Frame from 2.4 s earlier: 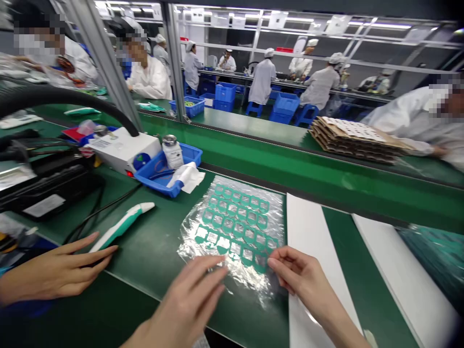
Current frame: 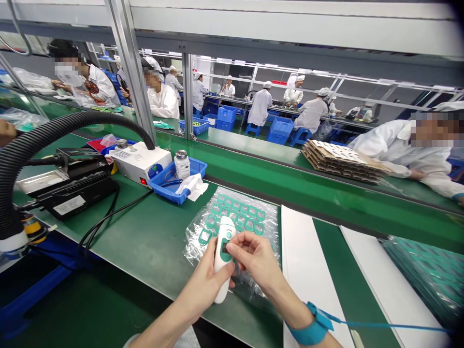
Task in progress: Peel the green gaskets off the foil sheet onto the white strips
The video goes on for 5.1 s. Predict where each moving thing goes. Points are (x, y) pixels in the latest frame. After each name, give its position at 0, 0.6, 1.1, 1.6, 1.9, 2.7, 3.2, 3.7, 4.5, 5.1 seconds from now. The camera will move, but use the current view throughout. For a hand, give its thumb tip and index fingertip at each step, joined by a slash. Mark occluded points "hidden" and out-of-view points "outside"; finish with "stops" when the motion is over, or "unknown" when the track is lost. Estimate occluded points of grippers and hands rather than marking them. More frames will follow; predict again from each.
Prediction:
white and teal thermometer: (224, 257) (223, 258) (220, 259) (229, 260) (234, 254) (248, 190) (258, 160) (272, 158) stops
small clear protective film: (225, 247) (225, 248) (223, 250) (228, 251) (231, 247) (240, 205) hidden hidden hidden hidden
left hand: (240, 259)/(228, 238) (226, 254)/(218, 237) (224, 245)/(220, 238) (238, 253)/(229, 240) (227, 238)/(223, 234) (234, 189)/(237, 193) (223, 189)/(222, 185) (273, 233)/(279, 233) (296, 261)/(297, 239) (298, 262)/(297, 239)
right hand: (225, 242)/(231, 250) (226, 244)/(231, 250) (227, 243)/(235, 246) (235, 237)/(239, 235) (236, 242)/(242, 232) (249, 209)/(243, 196) (256, 172)/(259, 170) (320, 219)/(316, 219) (307, 223)/(302, 220) (304, 220)/(304, 222)

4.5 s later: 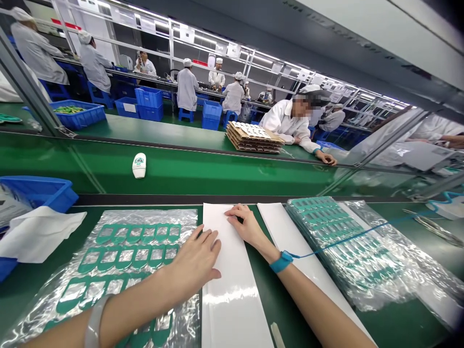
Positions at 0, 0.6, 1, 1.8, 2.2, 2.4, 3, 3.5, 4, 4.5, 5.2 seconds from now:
small clear protective film: hidden hidden hidden hidden hidden hidden hidden hidden (221, 227) (168, 298) (153, 325)
left hand: (219, 274)/(220, 243) (221, 275)/(219, 244) (222, 275)/(219, 243) (222, 275)/(219, 243) (223, 275)/(219, 242) (223, 275)/(219, 243) (223, 273)/(219, 242) (222, 273)/(218, 242) (220, 268)/(216, 245) outside outside/(158, 347)
right hand: (229, 217)/(224, 216) (226, 215)/(226, 217) (227, 213)/(227, 219) (226, 214)/(226, 218) (228, 215)/(224, 216) (228, 217)/(223, 216) (226, 212)/(227, 218) (224, 215)/(223, 217) (223, 222)/(230, 226) (164, 299)/(182, 301) (149, 318)/(169, 322)

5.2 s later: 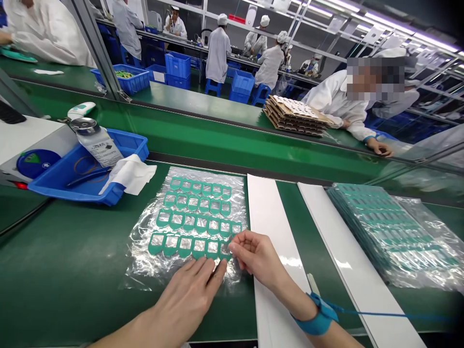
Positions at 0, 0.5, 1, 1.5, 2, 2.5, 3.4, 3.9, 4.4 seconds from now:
left hand: (196, 282)/(227, 262) (199, 280)/(228, 262) (198, 280)/(227, 263) (197, 281)/(227, 263) (198, 281)/(227, 264) (205, 275)/(227, 252) (199, 277)/(226, 256) stops
right hand: (227, 241)/(234, 250) (225, 243)/(231, 252) (225, 243)/(232, 251) (225, 244)/(231, 250) (226, 244)/(230, 251) (226, 244)/(229, 253) (234, 240)/(232, 237) (241, 239)/(235, 243) (235, 240)/(233, 246)

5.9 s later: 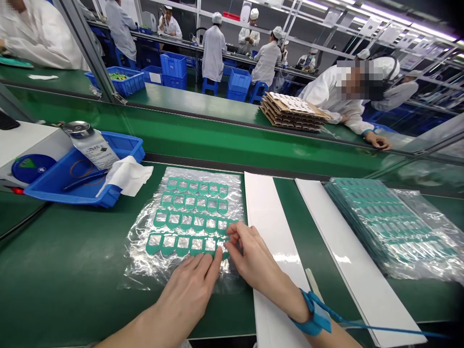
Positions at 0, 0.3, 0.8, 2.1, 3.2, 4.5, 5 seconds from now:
left hand: (198, 275)/(223, 251) (196, 276)/(225, 250) (194, 275)/(227, 254) (196, 273)/(227, 253) (256, 281)/(264, 273) unknown
right hand: (232, 242)/(228, 237) (233, 236)/(233, 231) (234, 234)/(234, 227) (242, 244)/(234, 244) (276, 192)/(270, 192) (276, 188)/(272, 184) (274, 183)/(272, 182)

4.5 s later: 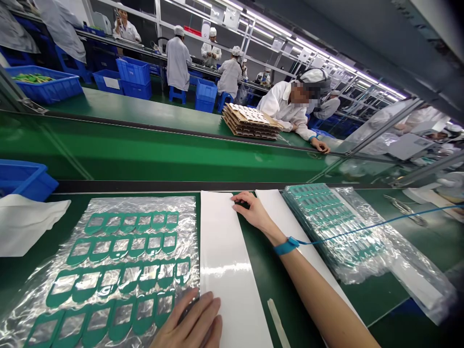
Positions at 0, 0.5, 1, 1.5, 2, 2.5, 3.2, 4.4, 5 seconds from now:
glossy white backing strip: (228, 263) (228, 263) (228, 263) (228, 263) (228, 263) (228, 269) (229, 273) (226, 282) (226, 282)
small clear protective film: hidden hidden hidden hidden hidden hidden hidden (142, 323) (129, 325)
right hand: (235, 206)/(231, 202) (233, 200)/(231, 199) (232, 198)/(230, 197) (231, 197)/(228, 195) (231, 193)/(230, 197) (233, 196)/(227, 193) (236, 191)/(240, 196) (141, 318)/(158, 316) (126, 319)/(145, 320)

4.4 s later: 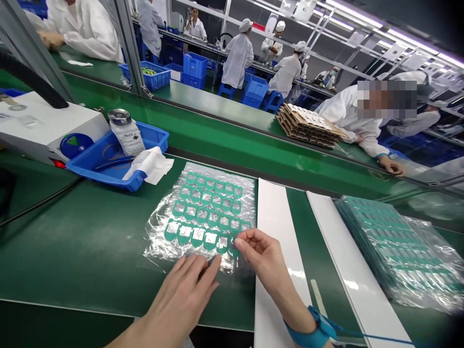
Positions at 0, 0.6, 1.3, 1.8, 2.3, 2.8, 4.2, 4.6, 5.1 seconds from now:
small clear protective film: (232, 243) (222, 242) stops
left hand: (214, 280)/(222, 257) (210, 274)/(224, 252) (208, 272)/(224, 252) (209, 272)/(223, 252) (210, 271)/(223, 252) (210, 272)/(223, 252) (212, 264)/(222, 242) (212, 265)/(222, 243) (211, 267)/(222, 244)
right hand: (235, 238)/(239, 244) (224, 236)/(228, 244) (221, 235)/(226, 244) (221, 235)/(226, 243) (221, 235)/(226, 243) (221, 236)/(225, 243) (226, 237)/(226, 236) (229, 236)/(228, 231) (237, 234)/(236, 226)

